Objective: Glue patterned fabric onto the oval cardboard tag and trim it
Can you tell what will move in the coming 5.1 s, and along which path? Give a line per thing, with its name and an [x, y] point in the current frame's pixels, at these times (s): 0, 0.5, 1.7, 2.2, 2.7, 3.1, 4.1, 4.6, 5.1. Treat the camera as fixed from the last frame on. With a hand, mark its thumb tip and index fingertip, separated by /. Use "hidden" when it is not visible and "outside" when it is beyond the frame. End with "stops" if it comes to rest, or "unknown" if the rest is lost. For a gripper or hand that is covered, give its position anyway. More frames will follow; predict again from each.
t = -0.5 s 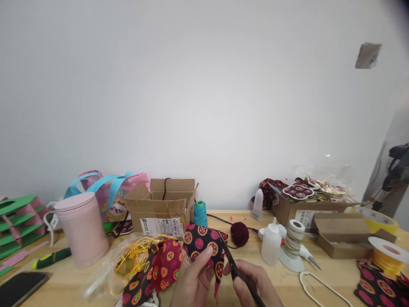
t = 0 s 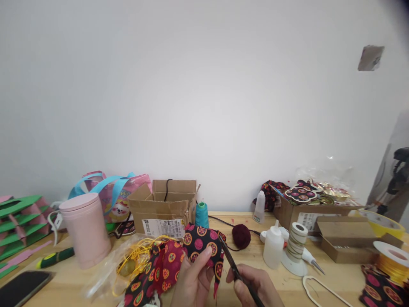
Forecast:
left hand: [211, 247]/[202, 229] [212, 246]/[201, 226] [207, 245]/[200, 230] [208, 246]/[203, 231] [208, 249]/[204, 246] [210, 247]/[203, 229] [214, 251]/[204, 229] stops
right hand: [234, 279]/[230, 290] [230, 284]/[232, 297] [235, 287]/[226, 289] [227, 289]/[231, 295] [225, 296]/[230, 293] [235, 299]/[229, 289] [234, 284]/[237, 295] [244, 303]/[233, 287] [238, 293]/[234, 286]

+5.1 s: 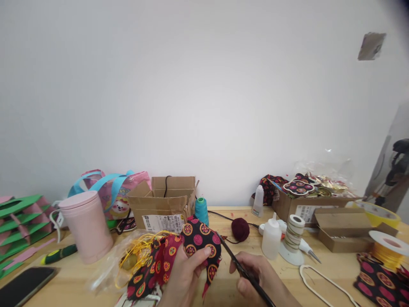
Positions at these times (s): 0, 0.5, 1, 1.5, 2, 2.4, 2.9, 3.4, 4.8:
left hand: [211, 244]/[205, 224] [211, 244]/[209, 230] [216, 244]/[208, 225] [214, 246]/[209, 226] [211, 242]/[205, 224] [210, 243]/[205, 225] [212, 245]/[207, 226] [211, 240]/[208, 238] [214, 242]/[212, 234]
right hand: [235, 282]/[232, 276] [235, 287]/[229, 276] [234, 271]/[238, 281] [230, 281]/[242, 285] [250, 284]/[232, 276] [231, 280]/[231, 282] [230, 281]/[236, 288] [230, 300]/[231, 282] [230, 280]/[226, 278]

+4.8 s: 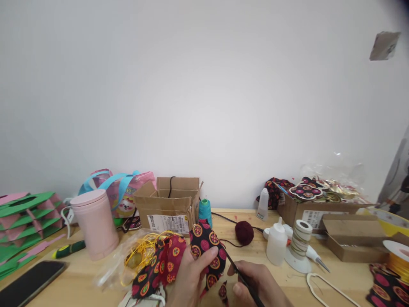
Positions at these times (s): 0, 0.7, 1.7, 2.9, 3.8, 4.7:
patterned fabric-covered oval tag: [208, 252] [213, 254] [213, 255] [217, 260] [214, 261] [214, 265]
left hand: [218, 245]/[216, 237] [221, 250]/[220, 245] [217, 243]/[217, 242] [221, 244]/[219, 244] [220, 244]/[219, 246] [222, 247]/[220, 250]
right hand: [234, 284]/[230, 282] [232, 282]/[237, 296] [236, 291]/[228, 285] [233, 287]/[222, 281] [237, 279]/[241, 288] [241, 280]/[237, 293]

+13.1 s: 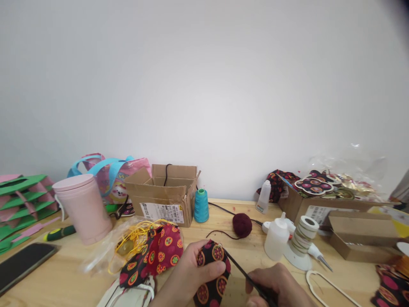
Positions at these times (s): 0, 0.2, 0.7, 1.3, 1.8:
patterned fabric-covered oval tag: [212, 272] [212, 271] [213, 266] [237, 269] [242, 291]
black scissors: [253, 283] [254, 273] [256, 268] [262, 261] [256, 269]
left hand: [227, 263]/[221, 255] [226, 262]/[222, 255] [227, 256]/[225, 255] [229, 244]/[247, 247] [245, 286]/[253, 295]
right hand: [244, 302]/[251, 304] [243, 287]/[255, 294] [265, 297]/[245, 279] [251, 271]/[244, 258] [244, 285]/[242, 279]

